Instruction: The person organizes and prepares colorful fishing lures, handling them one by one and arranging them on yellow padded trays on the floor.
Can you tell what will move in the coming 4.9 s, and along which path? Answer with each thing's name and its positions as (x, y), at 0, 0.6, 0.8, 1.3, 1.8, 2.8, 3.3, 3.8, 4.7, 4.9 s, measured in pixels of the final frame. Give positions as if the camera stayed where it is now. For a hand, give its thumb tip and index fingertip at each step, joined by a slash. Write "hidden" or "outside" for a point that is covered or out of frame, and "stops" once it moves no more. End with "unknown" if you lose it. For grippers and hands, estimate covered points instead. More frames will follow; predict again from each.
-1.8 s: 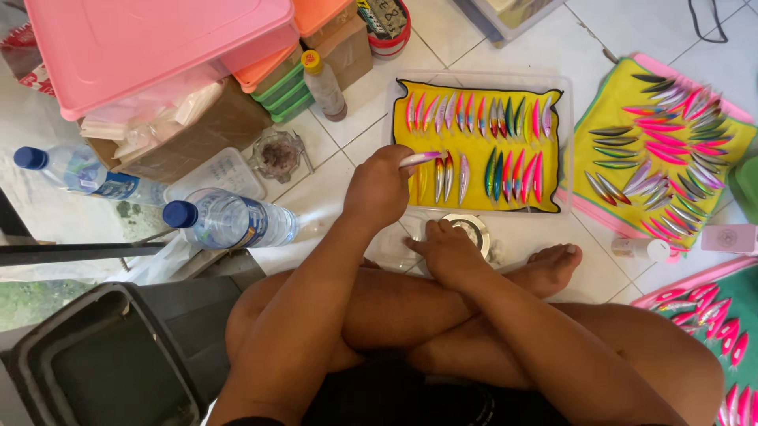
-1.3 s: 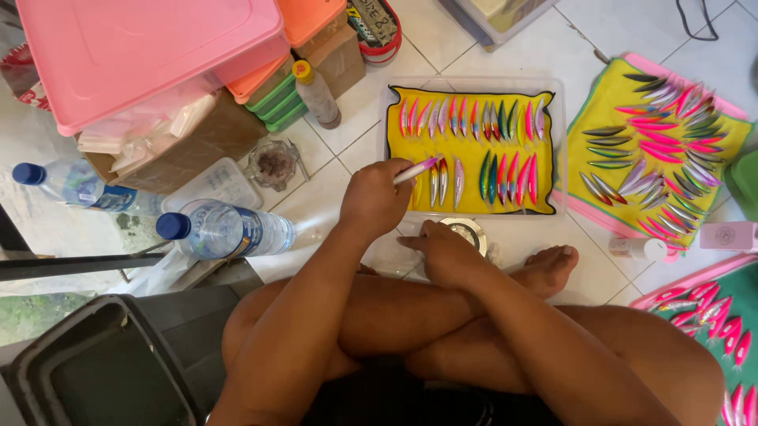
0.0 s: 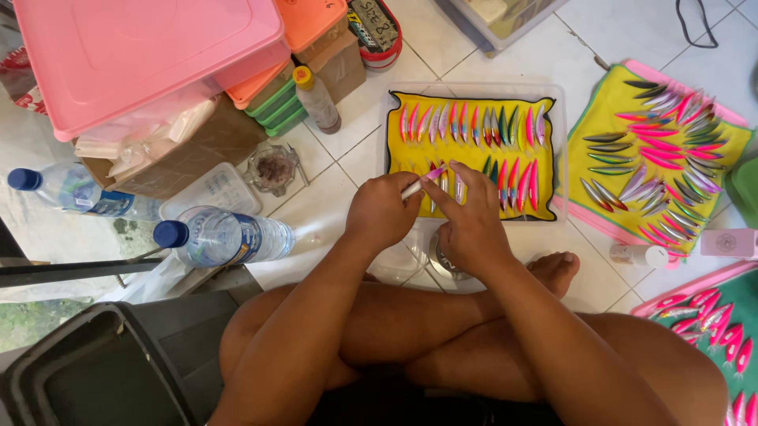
lilac and white fishing lure: (420, 183) (419, 184) (418, 184) (423, 184) (418, 179) (474, 186) stops
left hand: (418, 191)/(420, 185) (417, 192)/(421, 185) (417, 193)/(421, 186) (419, 192)/(423, 186) (429, 195)/(421, 190) (431, 199)/(429, 189) (428, 199)/(430, 190) stops
right hand: (455, 217)/(425, 181) (462, 214)/(438, 169) (461, 213)/(435, 172) (462, 210)/(449, 162) (420, 220)/(447, 173) (469, 202)/(483, 181) (506, 193)/(513, 179) (487, 203)/(498, 187) (494, 197)/(501, 184) (487, 199)/(496, 182)

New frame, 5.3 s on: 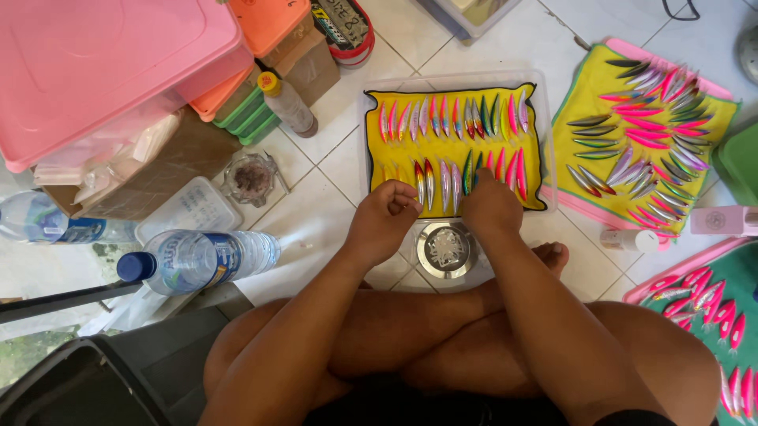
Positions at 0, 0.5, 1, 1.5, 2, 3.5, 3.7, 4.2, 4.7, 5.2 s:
green and silver fishing lure: (467, 173) (469, 177) (478, 170) (416, 198) (371, 171) (383, 176) stops
left hand: (415, 205)/(416, 197) (416, 205)/(415, 196) (407, 202)/(405, 189) (398, 195)/(408, 182) (370, 167)/(383, 161) (395, 180)/(390, 164) (396, 180)/(390, 164) stops
right hand: (462, 199)/(477, 179) (459, 203)/(481, 191) (488, 192)/(501, 180) (447, 208)/(459, 192) (406, 263)/(387, 249) (424, 204)/(401, 170) (430, 204)/(398, 173) (436, 202)/(400, 169) (437, 206)/(401, 169) (437, 202)/(405, 162)

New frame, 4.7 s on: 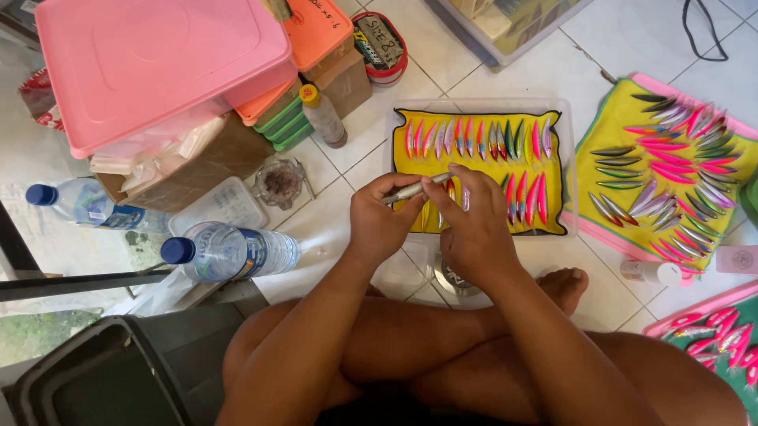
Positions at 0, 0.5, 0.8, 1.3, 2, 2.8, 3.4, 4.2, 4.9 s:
green and silver fishing lure: (416, 188) (416, 188) (415, 188) (413, 190) (413, 188) (408, 178) (419, 188) (423, 191) (488, 173)
left hand: (424, 193)/(420, 177) (426, 193)/(421, 177) (425, 194)/(420, 178) (425, 195)/(421, 178) (425, 194)/(419, 178) (414, 187)/(407, 171) (425, 196)/(421, 181) (430, 197)/(424, 188) (433, 195)/(427, 220)
right hand: (459, 219)/(428, 181) (459, 215)/(433, 175) (463, 213)/(437, 172) (460, 214)/(426, 178) (460, 213)/(427, 180) (438, 279)/(416, 276) (457, 223)/(435, 189) (459, 203)/(459, 170) (477, 198)/(497, 176)

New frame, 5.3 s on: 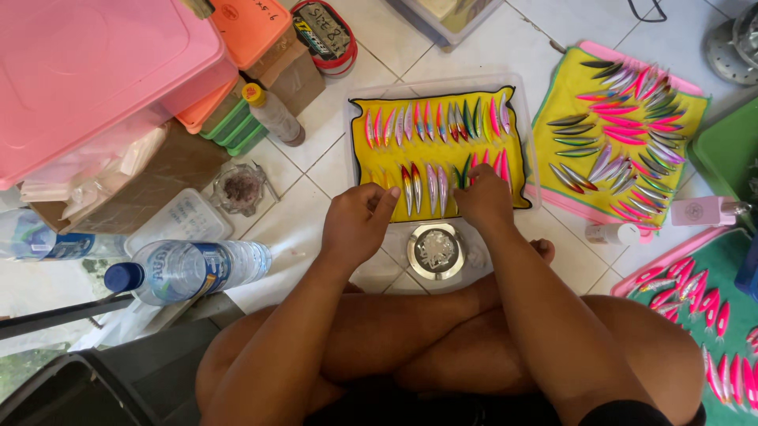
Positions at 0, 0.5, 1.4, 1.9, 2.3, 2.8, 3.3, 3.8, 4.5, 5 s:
dark green and silver fishing lure: (467, 169) (467, 169) (464, 161) (407, 206) (363, 161) (357, 172) (362, 168) (362, 169) (371, 176) (372, 177)
left hand: (393, 189)/(390, 206) (393, 192)/(391, 206) (399, 201)/(399, 202) (396, 209)/(404, 189) (360, 175)/(362, 156) (354, 171)/(361, 154) (360, 173)/(355, 155) (367, 178)/(352, 168) (377, 185)/(360, 174) (379, 186)/(362, 176)
right hand: (456, 190)/(470, 177) (463, 189)/(474, 181) (472, 181)/(485, 167) (433, 216)/(434, 194) (406, 211)/(409, 203) (401, 264)/(378, 255) (402, 261)/(380, 252) (390, 225)/(366, 219) (421, 195)/(387, 168) (418, 201)/(382, 172)

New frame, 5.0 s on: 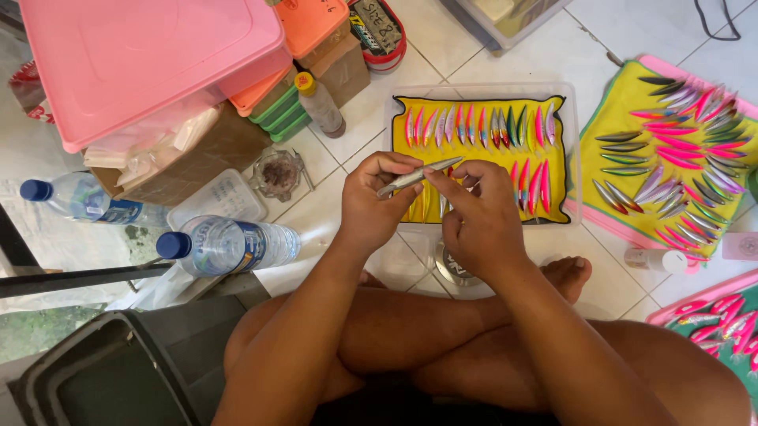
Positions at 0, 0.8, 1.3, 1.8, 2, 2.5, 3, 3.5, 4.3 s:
dark green and silver fishing lure: (417, 175) (415, 175) (415, 173) (417, 174) (416, 173) (416, 175) (421, 188) (473, 169) (503, 197)
left hand: (423, 185)/(408, 173) (421, 182)/(408, 174) (420, 181)/(407, 172) (422, 182)/(408, 173) (421, 183)/(407, 174) (422, 182)/(408, 173) (438, 192)/(421, 191) (439, 192)/(427, 183) (436, 207)/(433, 194)
right hand: (462, 204)/(429, 171) (470, 197)/(437, 164) (461, 204)/(431, 162) (455, 206)/(427, 164) (464, 200)/(442, 154) (454, 203)/(427, 163) (432, 199)/(439, 168) (471, 186)/(494, 158) (518, 192)/(522, 187)

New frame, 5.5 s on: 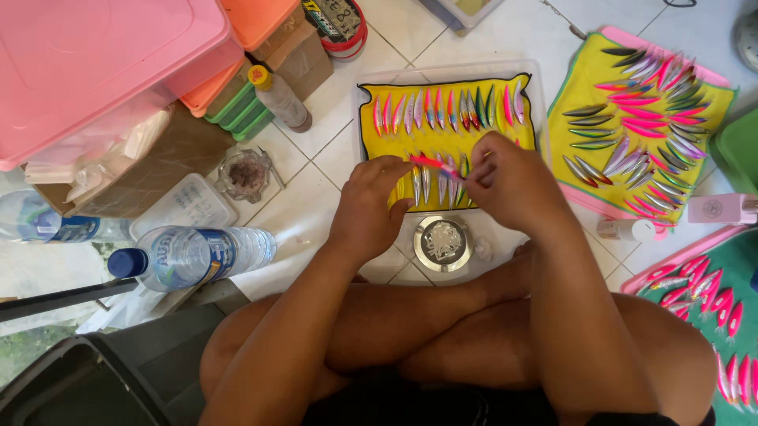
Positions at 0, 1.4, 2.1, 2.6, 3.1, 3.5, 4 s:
pink fishing lure with blue head: (436, 166) (357, 179) (355, 179) (357, 178) (362, 189) stops
left hand: (408, 197)/(411, 167) (355, 156)/(375, 155) (370, 162)/(362, 158) (355, 166)/(373, 154) (365, 174)/(382, 166) stops
right hand: (469, 188)/(475, 169) (412, 265)/(383, 241) (410, 262)/(384, 244) (396, 256)/(373, 249) (406, 197)/(380, 180) (412, 194)/(382, 178) (406, 200)/(373, 188)

